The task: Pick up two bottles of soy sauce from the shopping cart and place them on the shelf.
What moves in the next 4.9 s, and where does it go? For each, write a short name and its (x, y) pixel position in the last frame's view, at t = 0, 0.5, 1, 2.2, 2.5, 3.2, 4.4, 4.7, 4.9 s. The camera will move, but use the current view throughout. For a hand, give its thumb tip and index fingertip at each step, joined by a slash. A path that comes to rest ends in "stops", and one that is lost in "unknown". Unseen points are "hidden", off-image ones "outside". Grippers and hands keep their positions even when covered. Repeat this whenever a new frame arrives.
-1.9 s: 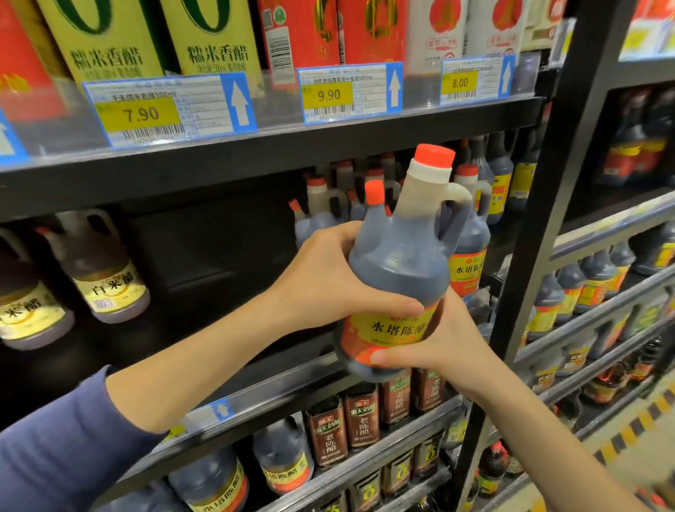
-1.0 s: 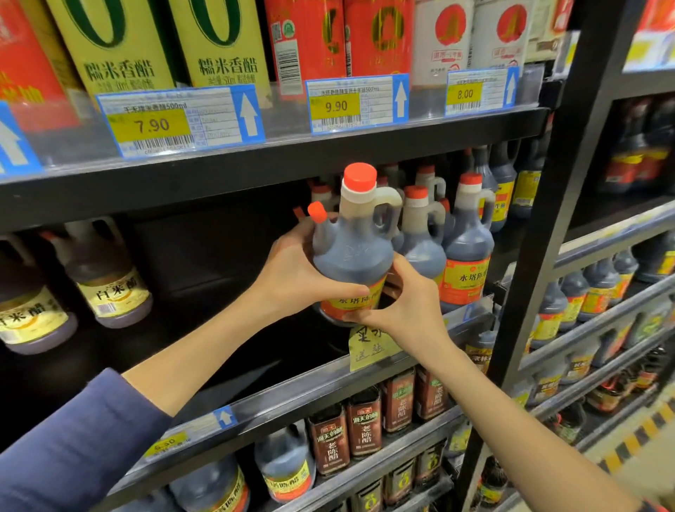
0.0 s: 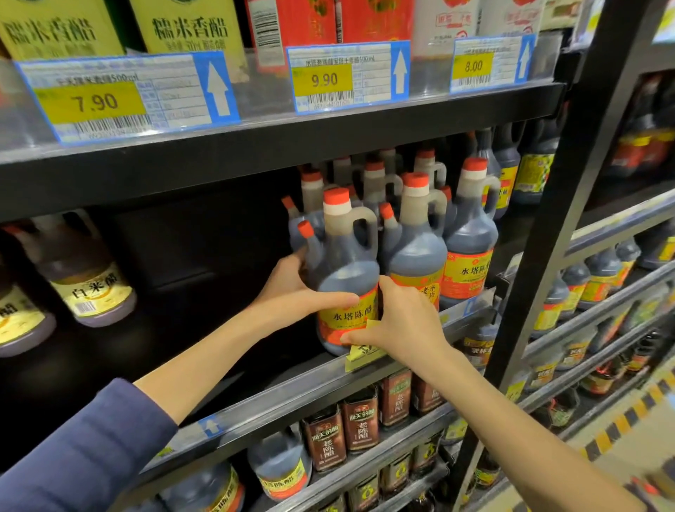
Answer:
left hand: (356, 299)/(344, 256) (351, 347)/(328, 296) (348, 338)/(342, 302) (333, 338)/(292, 293) (307, 392)/(277, 321) outside unknown
right hand: (336, 332)/(369, 289) (350, 338)/(363, 313) (350, 320)/(374, 311) (347, 334)/(379, 320) (360, 369)/(383, 324) outside unknown

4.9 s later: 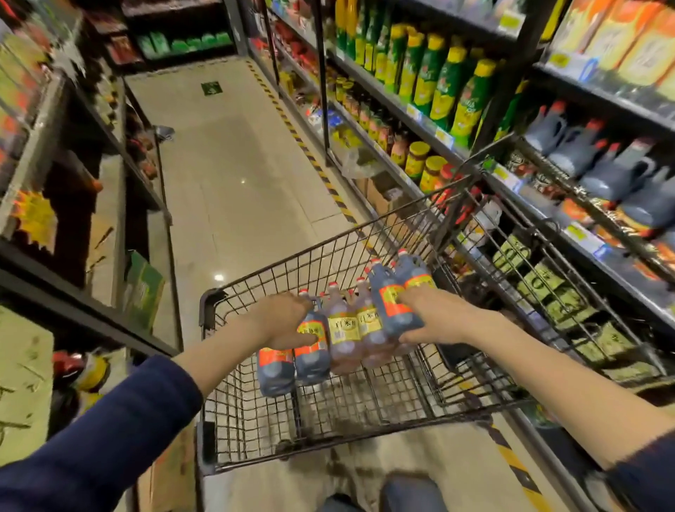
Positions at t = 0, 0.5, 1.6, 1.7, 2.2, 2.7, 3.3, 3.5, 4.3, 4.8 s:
dark sauce jug with red cap and yellow-orange label: (392, 299) (392, 299) (388, 297) (388, 297) (375, 311) (381, 308) (378, 310) (374, 305) (403, 250) (574, 230)
dark sauce jug with red cap and yellow-orange label: (417, 281) (417, 281) (419, 282) (418, 285) (417, 287) (416, 289) (414, 291) (414, 290) (471, 268) outside
left hand: (318, 333)/(310, 304) (373, 314)/(360, 294) (411, 304)/(393, 309) (405, 303)/(393, 306) (393, 310)/(382, 321) (399, 304)/(386, 320) (396, 304)/(386, 323) (393, 300)/(380, 319) (419, 270)/(402, 267) (583, 284)/(573, 260)
right hand: (397, 335)/(396, 303) (427, 303)/(419, 293) (430, 301)/(428, 289) (426, 301)/(429, 294) (418, 296)/(437, 290) (407, 300)/(432, 296) (404, 298)/(421, 304) (404, 297)/(420, 302) (454, 287)/(465, 278) (660, 323)/outside

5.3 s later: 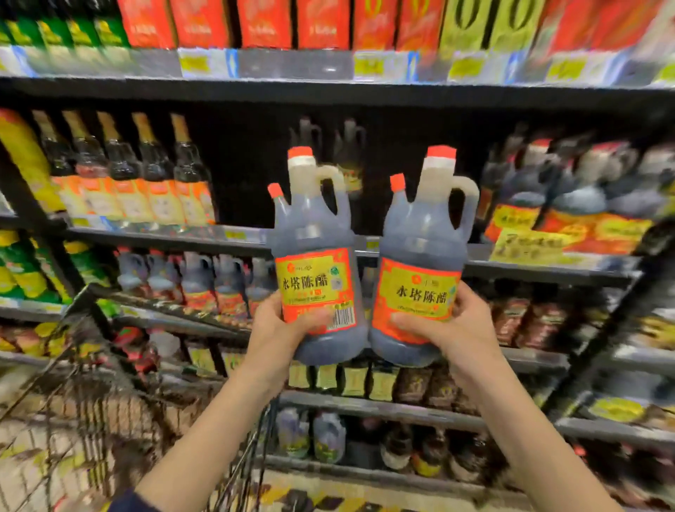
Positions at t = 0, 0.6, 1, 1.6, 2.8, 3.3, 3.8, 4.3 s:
dark sauce jug with red cap and yellow-orange label: (317, 266) (425, 210) (430, 180) (450, 190) (457, 196) (459, 192) (457, 192) (461, 186)
dark sauce jug with red cap and yellow-orange label: (420, 268) (563, 249) (551, 215) (536, 213) (544, 201) (544, 195) (541, 193) (534, 194)
left hand: (339, 321)/(327, 294) (451, 244)/(436, 232) (467, 222)/(446, 199) (460, 216)/(458, 186) (458, 234)/(449, 203) (461, 224)/(452, 203) (457, 230)/(449, 202) (470, 210)/(441, 188)
right hand: (386, 333)/(417, 283) (512, 292)/(552, 259) (498, 245)/(540, 223) (491, 230)/(531, 219) (503, 219)/(533, 210) (504, 216)/(532, 207) (501, 216)/(531, 204) (495, 217)/(527, 201)

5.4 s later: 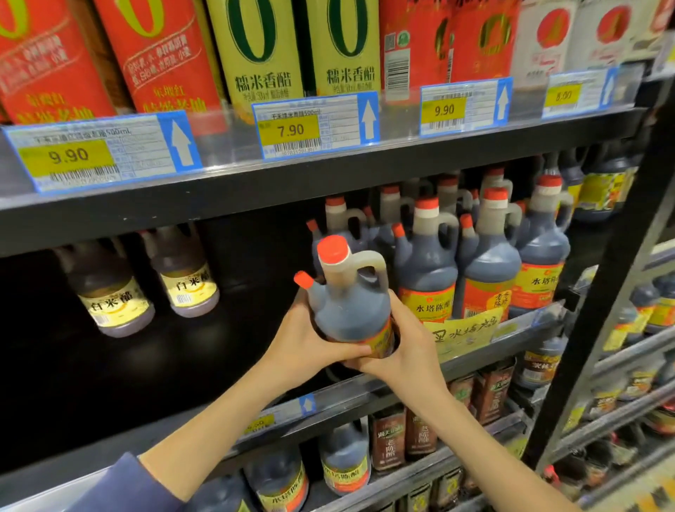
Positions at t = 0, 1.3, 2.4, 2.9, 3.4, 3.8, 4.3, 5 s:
dark sauce jug with red cap and yellow-orange label: (352, 308) (360, 295) (364, 291) (367, 290) (367, 290) (367, 290) hidden hidden
left hand: (369, 349)/(340, 290) (360, 357)/(346, 323) (364, 347)/(343, 319) (325, 392)/(317, 332) outside/(273, 469) outside unknown
right hand: (343, 361)/(365, 294) (364, 348)/(381, 332) (369, 341)/(389, 326) (366, 374)/(376, 329) (406, 487)/(370, 398) outside unknown

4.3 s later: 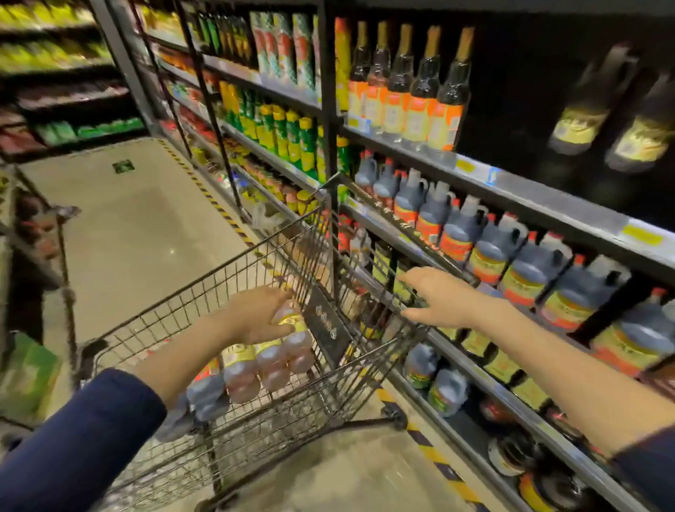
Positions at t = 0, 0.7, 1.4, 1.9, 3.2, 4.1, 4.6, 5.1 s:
dark sauce jug with red cap and yellow-orange label: (172, 406) (172, 406) (172, 406) (176, 398) (148, 421) (131, 424) (135, 363) (235, 269)
dark sauce jug with red cap and yellow-orange label: (207, 382) (207, 382) (207, 382) (209, 379) (211, 383) (211, 386) (212, 335) (309, 278)
left hand: (298, 326)/(290, 291) (122, 362)/(118, 342) (132, 391)/(124, 390) (177, 385)/(165, 390) (136, 397)/(125, 401) (117, 402)/(104, 406) (111, 359)/(101, 359) (212, 289)/(200, 262)
right hand: (395, 309)/(391, 270) (198, 331)/(204, 310) (178, 371)/(184, 359) (189, 367)/(189, 360) (166, 391)/(177, 379) (162, 394)/(174, 384) (150, 351)/(172, 336) (236, 301)/(269, 276)

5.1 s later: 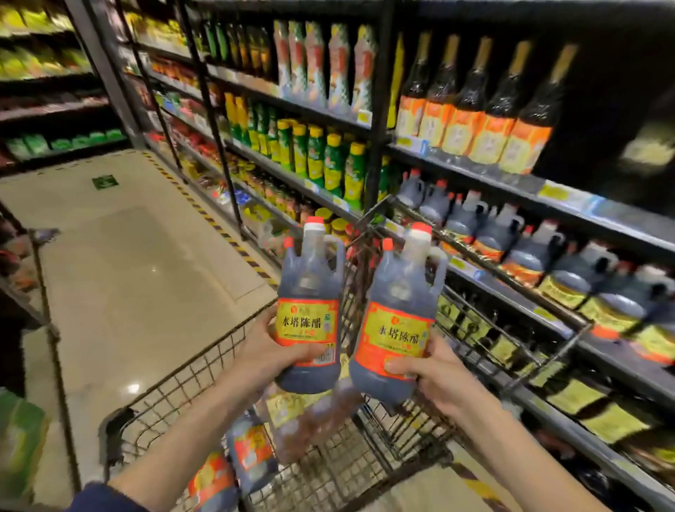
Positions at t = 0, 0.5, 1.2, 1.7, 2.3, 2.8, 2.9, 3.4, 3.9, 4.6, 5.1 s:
dark sauce jug with red cap and yellow-orange label: (309, 314) (542, 283) outside outside outside outside outside outside outside outside outside
dark sauce jug with red cap and yellow-orange label: (398, 322) outside outside outside outside outside outside outside outside outside outside
left hand: (325, 358)/(292, 317) (557, 341)/(511, 278) outside outside outside outside outside outside outside outside outside
right hand: (381, 384)/(378, 332) (655, 392)/(642, 321) outside outside outside outside outside outside outside outside outside

